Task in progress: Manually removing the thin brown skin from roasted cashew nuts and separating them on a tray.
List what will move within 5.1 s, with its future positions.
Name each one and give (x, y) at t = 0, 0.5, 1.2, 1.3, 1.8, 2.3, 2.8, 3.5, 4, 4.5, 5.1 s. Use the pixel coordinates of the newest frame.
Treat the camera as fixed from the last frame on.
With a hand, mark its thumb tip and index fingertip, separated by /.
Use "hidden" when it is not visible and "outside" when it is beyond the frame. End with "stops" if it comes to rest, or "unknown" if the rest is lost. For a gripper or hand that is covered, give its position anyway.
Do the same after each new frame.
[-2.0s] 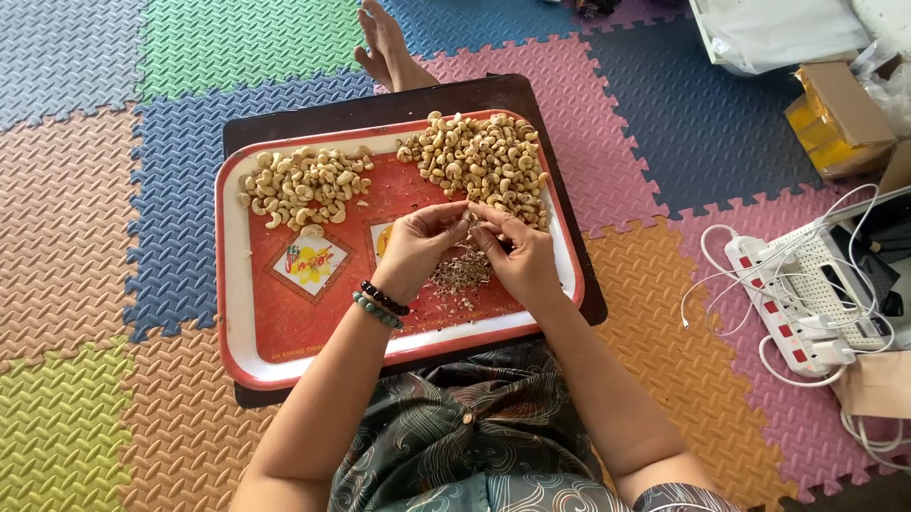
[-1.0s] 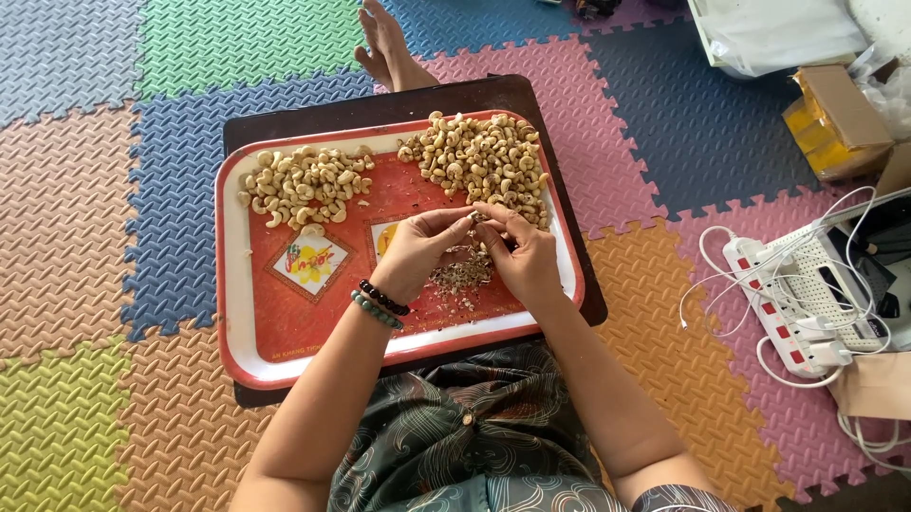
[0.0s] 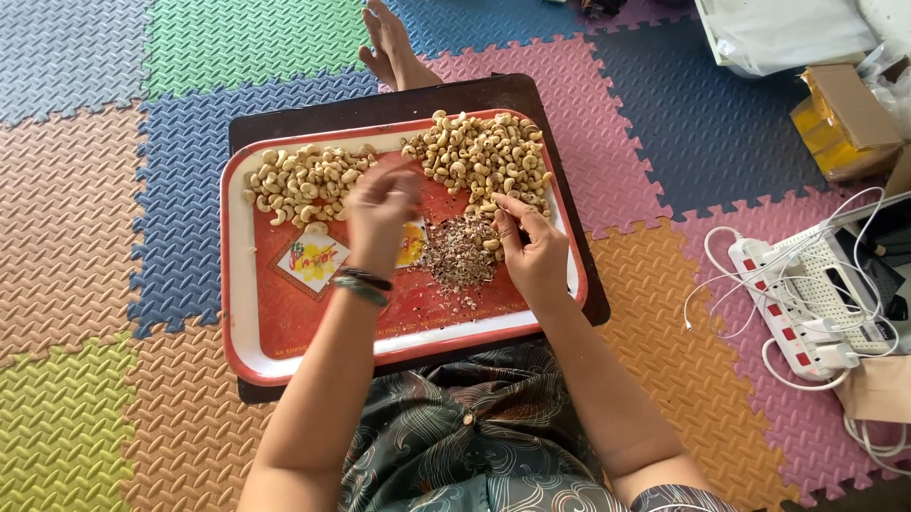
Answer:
small black-handled peeling knife: (521, 235) (520, 233) (513, 238) (511, 238) (509, 242) (509, 243) (566, 281) (507, 240) (565, 282) (506, 243) (566, 277)
left hand: (409, 172)/(415, 169) (463, 198)/(457, 191) (471, 216)/(470, 192) (471, 217)/(471, 195) (473, 220)/(472, 204) (473, 227)/(469, 203) (471, 228)/(468, 212) (469, 225)/(465, 204) (473, 233)/(467, 214) stops
right hand: (499, 214)/(493, 198) (497, 214)/(499, 185) (485, 222)/(482, 201) (480, 223)/(479, 202) (482, 224)/(478, 207) (475, 228)/(474, 204) (477, 227)/(472, 212) (477, 228)/(474, 204) (473, 228)/(471, 209) (471, 231)/(471, 211) (481, 231)/(474, 215)

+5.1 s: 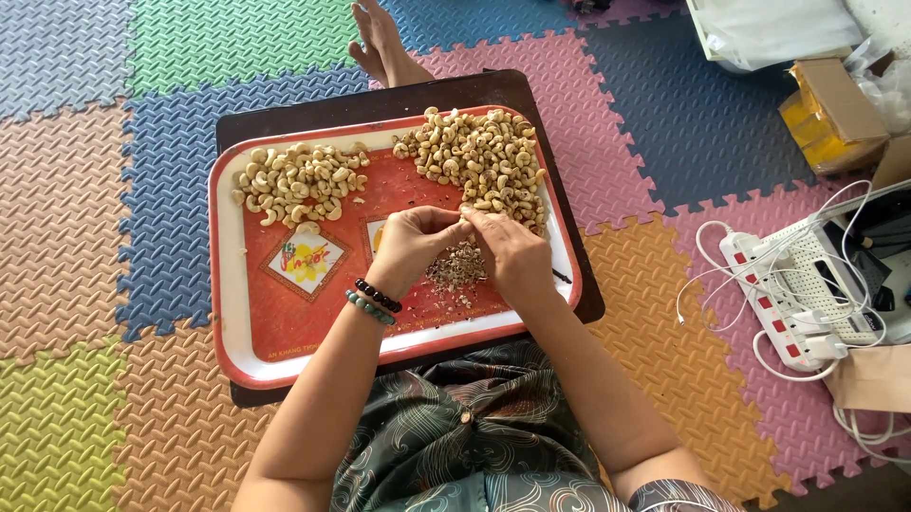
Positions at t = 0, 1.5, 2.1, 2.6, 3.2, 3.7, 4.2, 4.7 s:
small black-handled peeling knife: (559, 274) (557, 282) (564, 282) (571, 285) (494, 223) (507, 224) (504, 232) (497, 237)
left hand: (470, 227)/(459, 218) (455, 207)/(455, 213) (412, 192)/(417, 174) (459, 230)/(460, 222) (444, 209)/(448, 199) (441, 211)/(447, 192) (436, 211)/(438, 185) (451, 216)/(446, 182)
right hand: (474, 230)/(466, 214) (479, 220)/(469, 205) (485, 237)/(485, 184) (488, 256)/(483, 197) (465, 223)/(475, 177) (485, 216)/(497, 168) (483, 215)/(472, 194) (467, 226)/(464, 196)

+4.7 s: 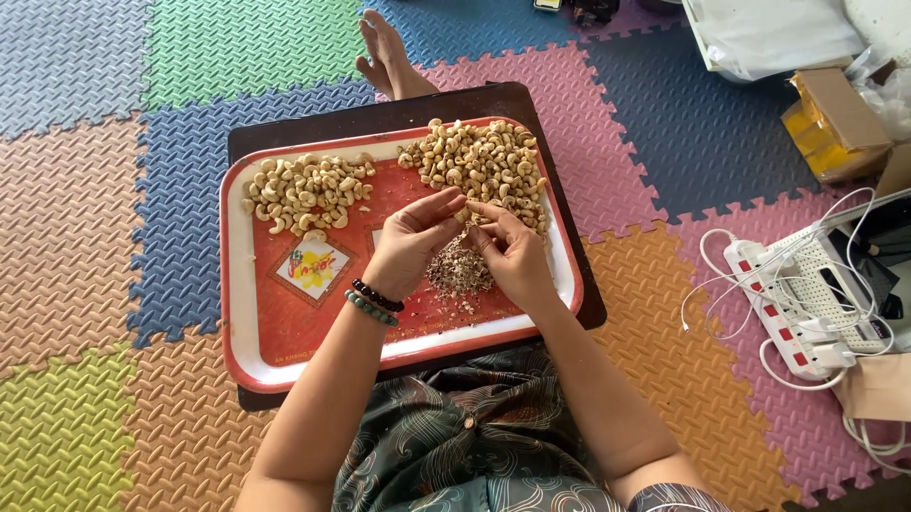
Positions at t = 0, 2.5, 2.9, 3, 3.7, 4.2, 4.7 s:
small black-handled peeling knife: (500, 242) (561, 271) (556, 259) (559, 261) (562, 270) (493, 225) (490, 246)
right hand: (470, 231)/(467, 202) (471, 250)/(449, 210) (459, 251)/(443, 208) (458, 256)/(440, 212) (465, 256)/(453, 199) (466, 230)/(471, 181) (459, 240)/(455, 213)

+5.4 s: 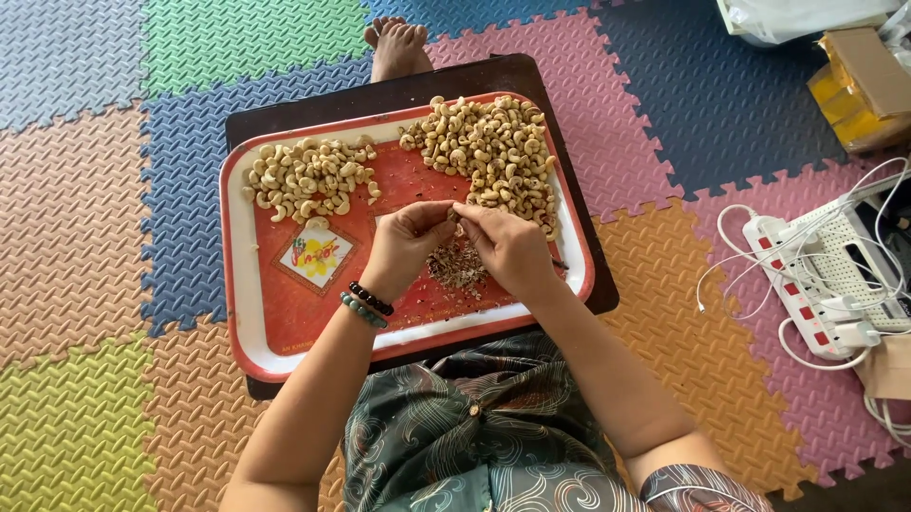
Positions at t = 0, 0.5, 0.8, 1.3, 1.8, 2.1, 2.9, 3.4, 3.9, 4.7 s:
small black-handled peeling knife: (558, 265) (491, 233) (560, 259) (492, 233) (560, 261) (490, 235) (492, 236) (493, 236) (490, 234) (559, 264)
left hand: (453, 223)/(450, 201) (453, 225)/(452, 203) (451, 225)/(449, 206) (451, 225)/(448, 204) (450, 226)/(449, 206) (451, 226)/(448, 203) (440, 216)/(446, 203) (437, 214)/(443, 200) (453, 229)/(446, 202) (447, 223)/(439, 208)

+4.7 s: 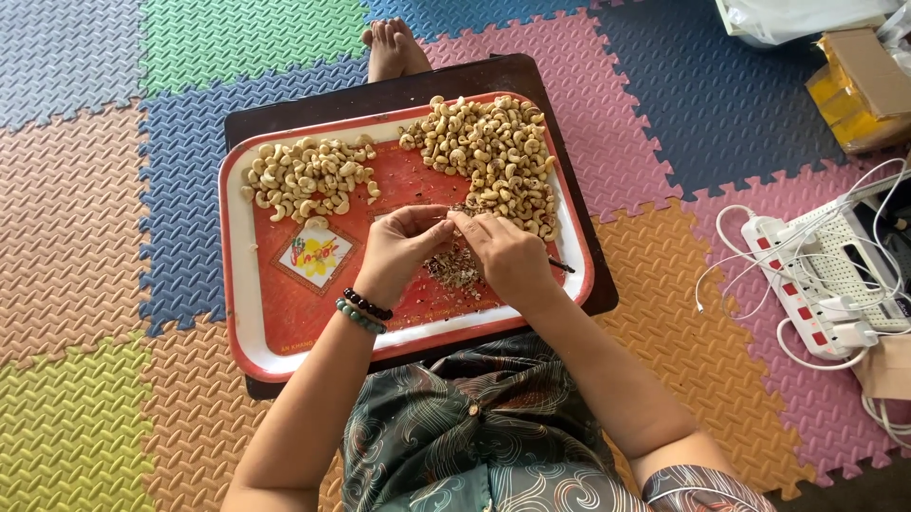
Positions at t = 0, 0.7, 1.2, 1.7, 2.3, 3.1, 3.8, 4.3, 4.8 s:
small black-handled peeling knife: (559, 265) (560, 268) (498, 236) (495, 240) (494, 241) (504, 234) (503, 236) (496, 239) (494, 240)
left hand: (448, 223)/(439, 208) (458, 231)/(442, 207) (452, 228)/(444, 197) (443, 229)/(440, 194) (447, 225)/(435, 189) (425, 207)/(420, 201) (448, 222)/(451, 204) (444, 230)/(444, 205) (446, 229)/(448, 205)

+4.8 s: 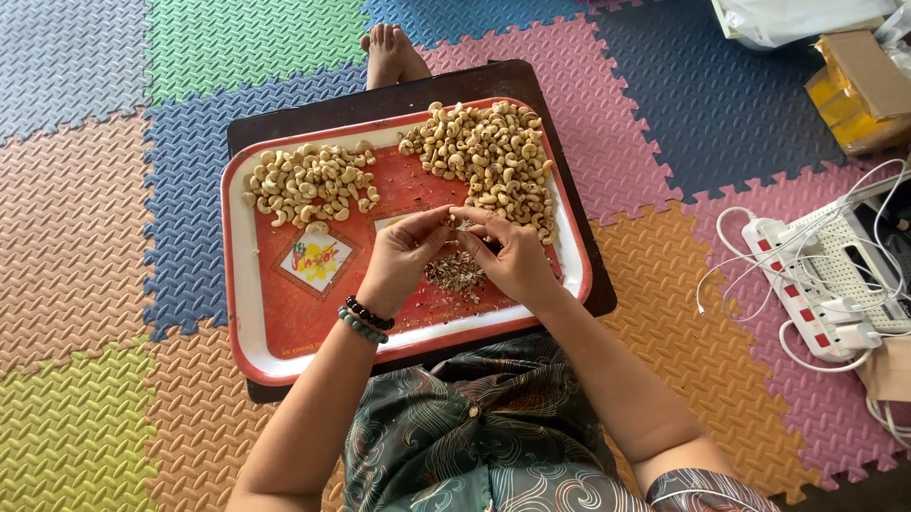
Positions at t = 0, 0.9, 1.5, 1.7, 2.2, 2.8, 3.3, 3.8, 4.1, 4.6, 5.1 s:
small black-handled peeling knife: (491, 242) (556, 265) (489, 241) (555, 269) (488, 240) stops
left hand: (444, 231)/(446, 207) (444, 230)/(445, 215) (447, 233)/(442, 214) (449, 232)/(443, 215) (453, 232)/(445, 216) (448, 226)/(444, 216) (437, 218)/(442, 210) (429, 212)/(446, 214) (425, 208)/(447, 220) (440, 222)/(447, 210) (444, 228)/(445, 217)

